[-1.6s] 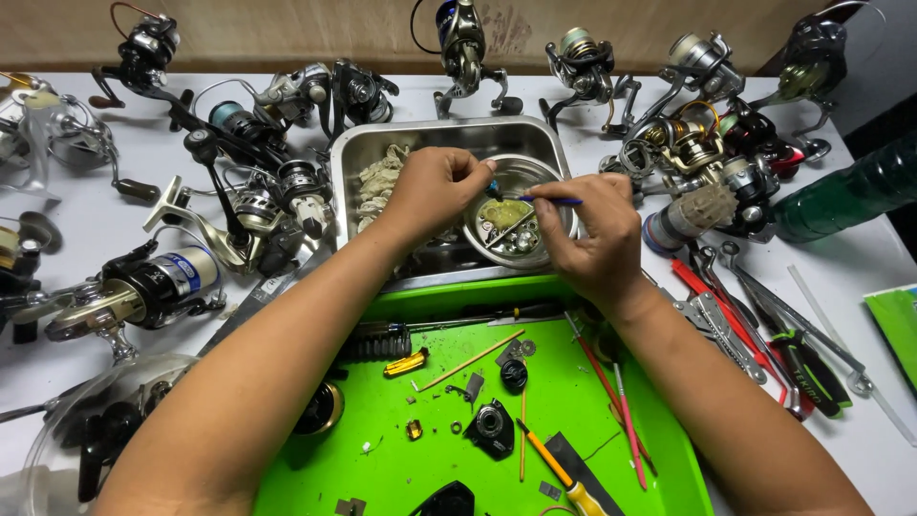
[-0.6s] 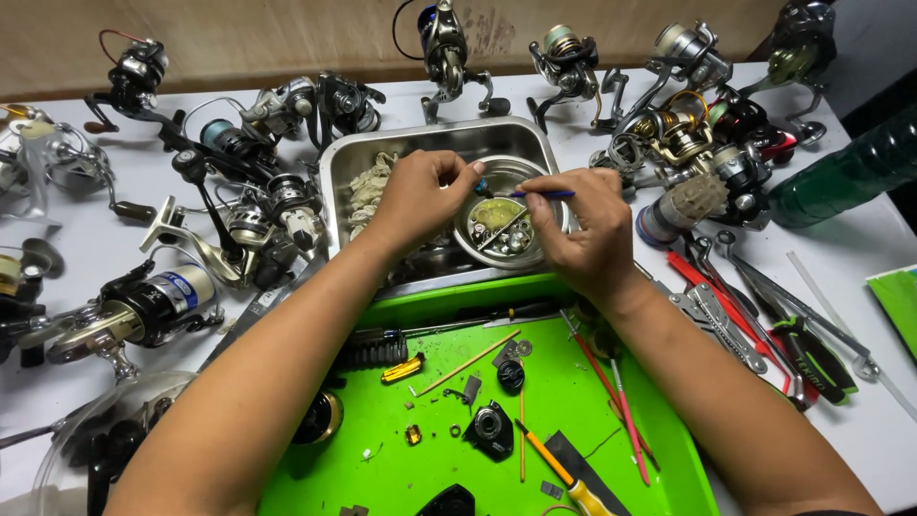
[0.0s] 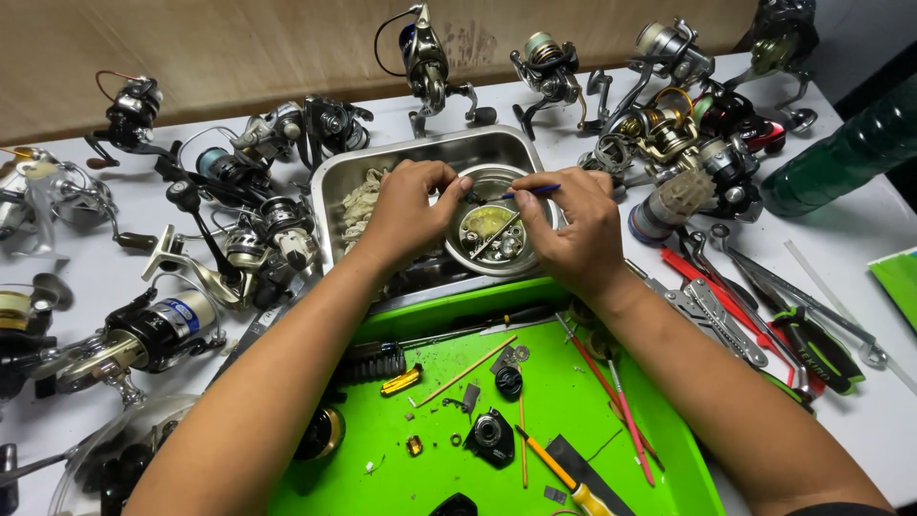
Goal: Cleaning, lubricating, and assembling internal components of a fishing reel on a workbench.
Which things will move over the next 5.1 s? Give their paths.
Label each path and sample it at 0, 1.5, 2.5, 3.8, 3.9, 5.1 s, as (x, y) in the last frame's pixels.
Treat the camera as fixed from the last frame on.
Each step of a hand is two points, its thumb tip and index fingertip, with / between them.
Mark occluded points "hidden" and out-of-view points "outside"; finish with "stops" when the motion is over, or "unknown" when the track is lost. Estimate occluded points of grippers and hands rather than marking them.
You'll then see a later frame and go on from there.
small blue and brass reel gear part: (470, 195) (473, 193) (473, 188) (476, 194) (476, 194) (466, 171)
thin blue-handled brush: (532, 191) (540, 179) (534, 186) (539, 182) (540, 179) (505, 242)
left hand: (467, 184)/(461, 195) (467, 188)/(468, 186) (466, 186)/(467, 182) (464, 194)/(472, 181) (464, 193)/(473, 181) (459, 165)/(460, 166)
right hand: (523, 190)/(516, 188) (532, 179)/(524, 179) (525, 185)/(518, 182) (533, 181)/(525, 178) (534, 180)/(526, 177) (527, 188)/(534, 155)

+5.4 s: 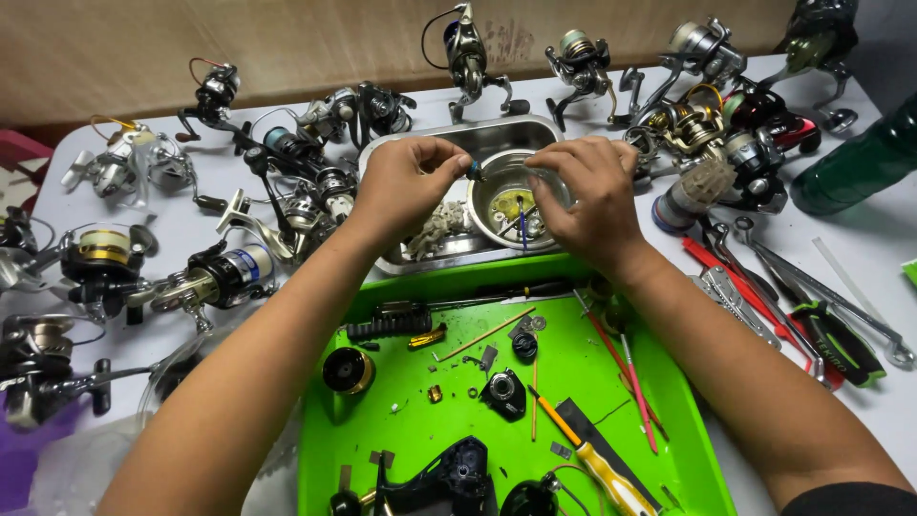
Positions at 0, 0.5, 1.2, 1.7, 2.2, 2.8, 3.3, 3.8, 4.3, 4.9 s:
small blue and brass reel gear part: (473, 169) (386, 147) (399, 157) (448, 199) (453, 229) (444, 221) (430, 235) (445, 236) (446, 234) (454, 233)
dirty frayed beige rag: (434, 229) (434, 229) (416, 206) (461, 233) (451, 244) (455, 243) (432, 230) (435, 228) (443, 231) (473, 257)
left hand: (464, 159)/(467, 157) (375, 140)/(384, 135) (386, 147)/(396, 144) (435, 206)/(442, 199) (438, 231)/(443, 218) (423, 225)/(432, 212) (428, 227)/(437, 224) (441, 231)/(447, 223) (434, 229)/(442, 221) (436, 237)/(445, 221)
right hand: (531, 179)/(528, 164) (435, 175)/(437, 176) (439, 178)/(431, 173) (462, 209)/(460, 191) (455, 255)/(453, 207) (456, 257)/(452, 199) (434, 257)/(426, 227) (451, 243)/(442, 234) (453, 242)/(452, 217) (463, 223)/(444, 215)

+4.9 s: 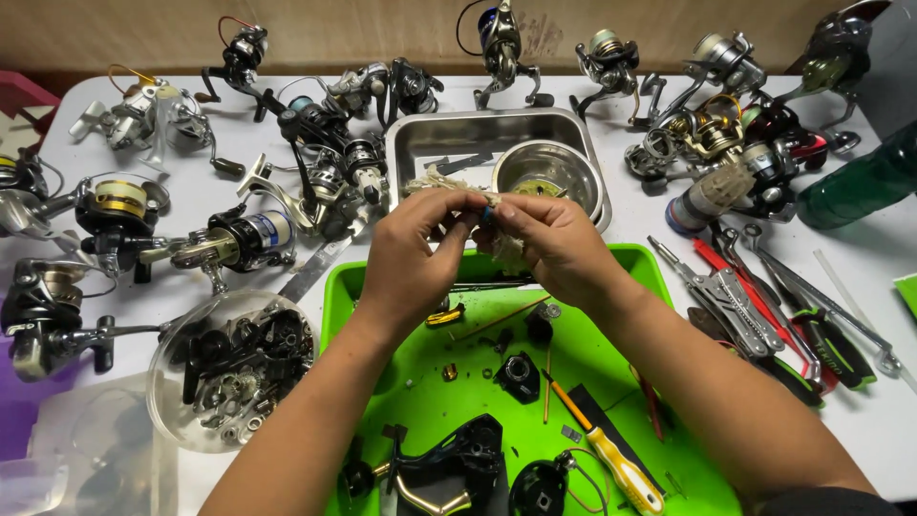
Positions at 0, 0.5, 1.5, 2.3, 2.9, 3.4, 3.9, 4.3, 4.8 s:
dirty frayed beige rag: (499, 241) (482, 206) (486, 222) (499, 210) (482, 228) (488, 221) (491, 230) (504, 212) (487, 231)
right hand: (497, 204)/(477, 195) (499, 207)/(484, 194) (511, 200)/(498, 185) (521, 188)/(514, 167) (495, 214)/(492, 199) (510, 204)/(504, 188) (500, 222)/(501, 204) (530, 193)/(522, 174) (502, 220)/(496, 199)

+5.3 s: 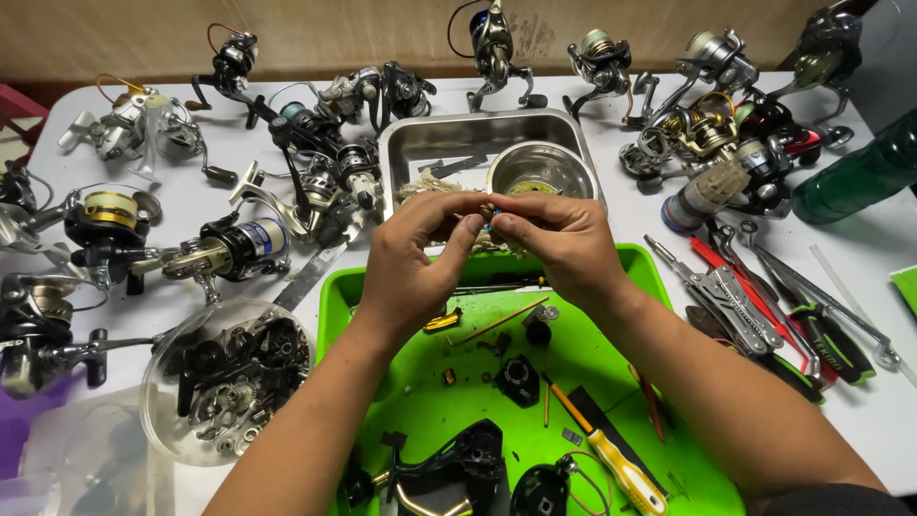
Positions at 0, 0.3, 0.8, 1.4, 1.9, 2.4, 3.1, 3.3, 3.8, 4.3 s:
small blue and brass reel gear part: (487, 214) (487, 217) (478, 215) (476, 212) (462, 204) (465, 207) (480, 220) (479, 218) (480, 217) (469, 210)
dirty frayed beige rag: (486, 239) (481, 241) (481, 239) (480, 237) (481, 225) (485, 226) (488, 238) (485, 236) (482, 236) (499, 226)
left hand: (478, 217)/(486, 194) (481, 218)/(476, 203) (465, 212)/(468, 207) (462, 211)/(465, 202) (448, 206)/(444, 196) (451, 209)/(441, 196) (468, 220)/(468, 198) (467, 219)/(468, 196) (468, 223)/(471, 199) (454, 219)/(457, 197)
right hand: (497, 221)/(497, 197) (489, 230)/(491, 202) (495, 222)/(483, 201) (490, 224)/(484, 202) (500, 222)/(494, 199) (500, 217)/(495, 201) (508, 214)/(498, 200) (505, 219)/(494, 200) (497, 225)/(493, 200) (533, 211)/(527, 202)

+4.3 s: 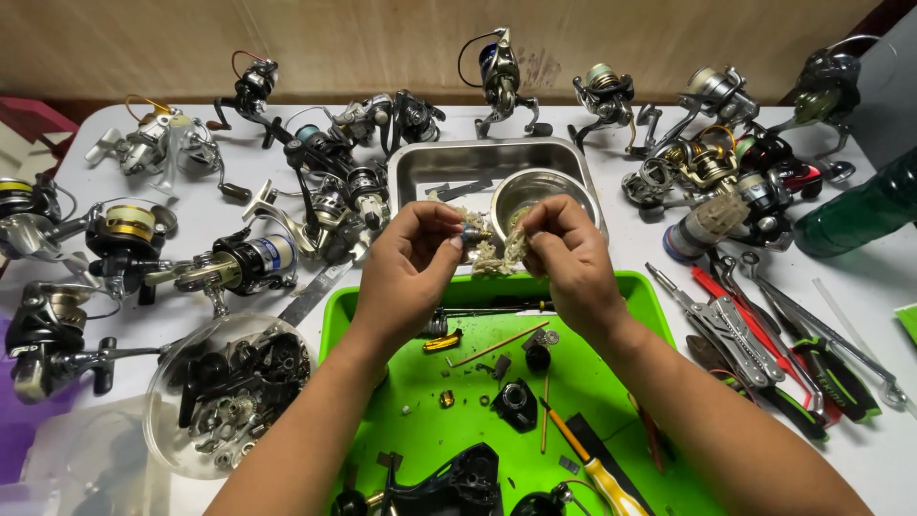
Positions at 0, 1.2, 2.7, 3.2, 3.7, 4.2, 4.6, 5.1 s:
small blue and brass reel gear part: (471, 234) (486, 246) (486, 244) (485, 246) (486, 245) (490, 250) (489, 252) (486, 244)
dirty frayed beige rag: (500, 249) (487, 264) (486, 263) (485, 263) (479, 263) (495, 274) (481, 268) (488, 263)
left hand: (457, 241)/(460, 220) (472, 249)/(481, 235) (475, 247)/(480, 230) (474, 249)/(481, 232) (476, 247)/(480, 230) (478, 255)/(485, 236) (474, 257)/(483, 237) (470, 247)/(477, 230)
right hand: (534, 236)/(528, 227) (487, 263)/(482, 236) (497, 242)/(486, 244) (498, 241)/(485, 248) (491, 249)/(481, 238) (496, 254)/(482, 252) (490, 258)/(484, 244) (494, 250)/(492, 223)

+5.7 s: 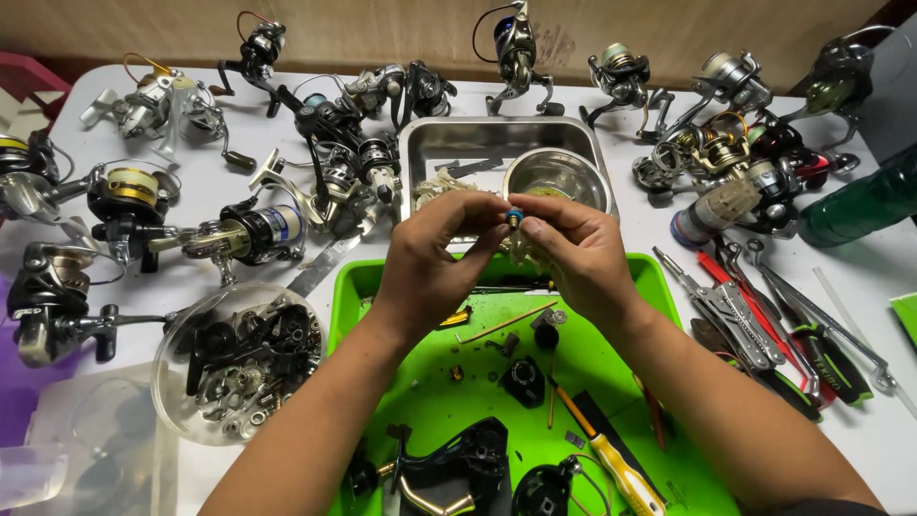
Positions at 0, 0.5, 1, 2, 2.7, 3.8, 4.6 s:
small blue and brass reel gear part: (514, 218) (515, 218) (512, 228) (512, 223) (515, 227) (511, 208) (499, 200)
dirty frayed beige rag: (521, 248) (521, 248) (528, 262) (527, 260) (529, 260) (525, 252) (520, 222)
left hand: (503, 227)/(507, 205) (506, 225)/(510, 194) (503, 237)/(508, 206) (504, 238)/(507, 203) (506, 232)/(512, 205) (503, 224)/(506, 193) (493, 213)/(490, 194)
right hand: (522, 219)/(510, 196) (518, 221)/(509, 190) (527, 234)/(517, 214) (526, 225)/(514, 208) (528, 227)/(517, 212) (523, 212)/(509, 195) (549, 198)/(546, 163)

